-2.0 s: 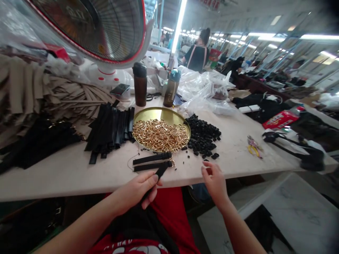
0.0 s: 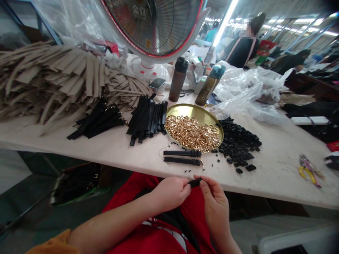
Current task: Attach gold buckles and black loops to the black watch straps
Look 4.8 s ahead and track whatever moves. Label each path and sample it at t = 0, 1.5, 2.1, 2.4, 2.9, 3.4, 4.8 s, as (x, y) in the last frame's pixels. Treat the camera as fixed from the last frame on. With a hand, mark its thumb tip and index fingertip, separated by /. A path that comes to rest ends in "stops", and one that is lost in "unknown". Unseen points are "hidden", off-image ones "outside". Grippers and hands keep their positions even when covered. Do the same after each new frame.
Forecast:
black watch strap: (191, 184) (198, 180) (193, 158) (189, 153) (188, 168) (185, 171) (193, 176)
gold buckle: hidden hidden (204, 139) (204, 149) (196, 171) (192, 176) (196, 174)
left hand: (189, 186)/(188, 194) (194, 182)/(193, 187) (191, 159)/(192, 163) (191, 155)/(190, 157) (192, 177)/(191, 177) (190, 177)/(190, 181) (197, 179)/(194, 183)
right hand: (201, 183)/(200, 178) (196, 181)/(193, 178) (207, 140)/(205, 143) (207, 149)/(207, 152) (195, 174)/(193, 173) (194, 185)/(193, 181) (200, 175)/(198, 173)

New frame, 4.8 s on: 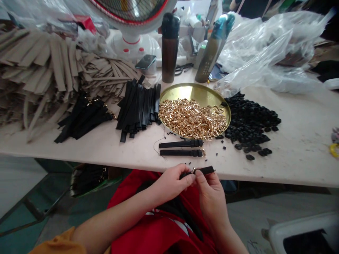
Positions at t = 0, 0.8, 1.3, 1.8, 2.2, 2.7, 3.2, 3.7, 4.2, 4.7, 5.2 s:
black watch strap: (191, 173) (185, 190) (192, 175) (206, 168) (196, 176) (192, 187) (187, 181) (188, 181) (190, 192) (187, 203) (159, 224)
gold buckle: (194, 171) (192, 187) (194, 174) (208, 167) (198, 175) (194, 177) (191, 178) (204, 180) (211, 187) (205, 203) hidden
black keeper loop: hidden hidden (251, 156) (234, 161) (213, 171) (200, 186) (198, 186) (196, 182) hidden hidden hidden
left hand: (195, 177)/(192, 181) (193, 194)/(187, 198) (197, 178)/(195, 183) (211, 171)/(211, 175) (198, 180)/(199, 184) (194, 191)/(194, 196) (190, 184)/(186, 181) (192, 183)/(191, 183) (198, 202)/(195, 188) (188, 208)/(186, 205) (177, 226)/(177, 225)
right hand: (199, 172)/(198, 168) (196, 190)/(196, 190) (260, 156)/(257, 156) (235, 164)/(236, 164) (217, 173)/(214, 172) (201, 189)/(200, 182) (202, 183)/(196, 181) (199, 182)/(198, 182) (201, 186)/(202, 185) (193, 200)/(194, 199) (183, 218)/(185, 220)

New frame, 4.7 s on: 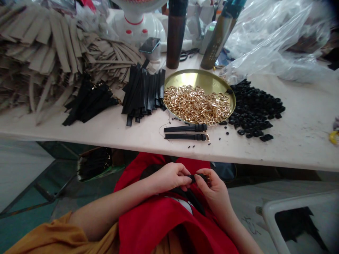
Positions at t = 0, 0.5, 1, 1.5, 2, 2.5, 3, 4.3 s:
black watch strap: (191, 179) (167, 194) (171, 193) (172, 180) (166, 196) (171, 177) (170, 177) (161, 195)
black keeper loop: hidden (182, 193) (186, 192) (187, 184) (182, 198) (185, 186) (184, 187) (178, 199)
left hand: (192, 182)/(190, 181) (182, 194)/(182, 195) (191, 190)/(185, 192) (190, 190)/(187, 193) (186, 193)/(181, 193) (187, 192)/(184, 198) (186, 196)/(184, 202) (179, 194)/(174, 197)
right hand: (196, 176)/(197, 176) (187, 191)/(189, 193) (190, 191)/(191, 193) (192, 184)/(194, 186) (186, 196)/(188, 198) (187, 186)/(189, 186) (187, 186)/(187, 186) (182, 195)/(180, 189)

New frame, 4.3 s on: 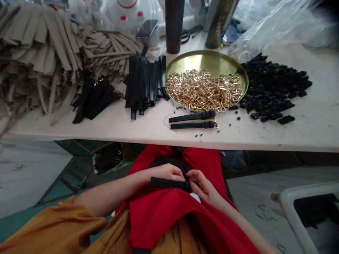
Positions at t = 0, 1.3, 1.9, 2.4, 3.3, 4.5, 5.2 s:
black watch strap: (171, 183) (179, 165) (184, 173) (186, 172) (188, 121) stops
black watch strap: hidden hidden hidden hidden (135, 77) (192, 151) (199, 137)
left hand: (188, 182)/(183, 185) (192, 182)/(188, 190) (183, 180)/(180, 185) (186, 180)/(185, 185) (142, 86)/(137, 88) (215, 143)/(215, 146) (210, 136)/(213, 137)
right hand: (191, 183)/(188, 177) (196, 173)/(194, 168) (191, 178)/(189, 181) (192, 177)/(189, 172) (218, 127)/(219, 123) (260, 118)/(254, 117) (239, 119)/(242, 118)

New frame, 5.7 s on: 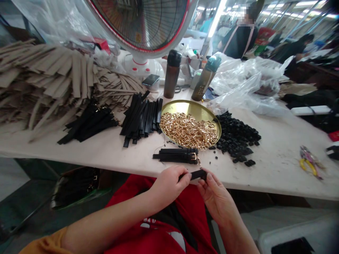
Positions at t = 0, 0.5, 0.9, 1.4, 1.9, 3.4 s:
black watch strap: (188, 176) (187, 192) (191, 185) (185, 158) (183, 157) (184, 182)
gold buckle: hidden hidden hidden hidden (200, 134) (194, 175)
black keeper loop: (203, 174) (193, 192) (190, 186) hidden hidden hidden
left hand: (191, 175)/(189, 181) (187, 196)/(186, 201) (186, 188)/(190, 173) (182, 159)/(183, 164) (183, 160)/(183, 163) (188, 183)/(189, 188)
right hand: (208, 175)/(205, 169) (196, 195)/(194, 189) (192, 187)/(191, 183) (203, 136)/(202, 135) (201, 136)/(200, 137) (199, 168)/(193, 170)

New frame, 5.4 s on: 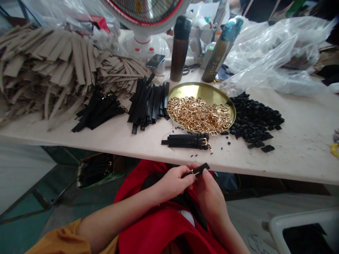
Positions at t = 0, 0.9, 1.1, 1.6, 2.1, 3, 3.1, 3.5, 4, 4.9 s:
black watch strap: (193, 173) (193, 176) (195, 177) (201, 171) (204, 167) (195, 162) (195, 163) (198, 169) (199, 171) (193, 178)
gold buckle: (194, 173) (193, 176) (192, 177) (203, 170) (205, 165) hidden hidden hidden (197, 168) (199, 178)
black keeper loop: hidden hidden hidden hidden hidden (209, 157) (210, 159) (205, 169) (204, 172) (206, 179)
left hand: (196, 177)/(193, 183) (192, 175)/(190, 184) (193, 177)/(190, 185) (205, 174)/(204, 173) (208, 168)/(206, 173) (198, 163)/(198, 167) (197, 165)/(197, 169) (198, 171)/(196, 178) (199, 173)/(198, 177) (200, 182)/(197, 177)
right hand: (200, 171)/(194, 166) (200, 172)/(197, 174) (196, 176)/(195, 176) (216, 169)/(210, 173) (241, 135)/(240, 135) (211, 158)/(210, 162) (213, 159)/(210, 162) (208, 168)/(204, 165) (208, 170)/(201, 165) (208, 176)/(206, 178)

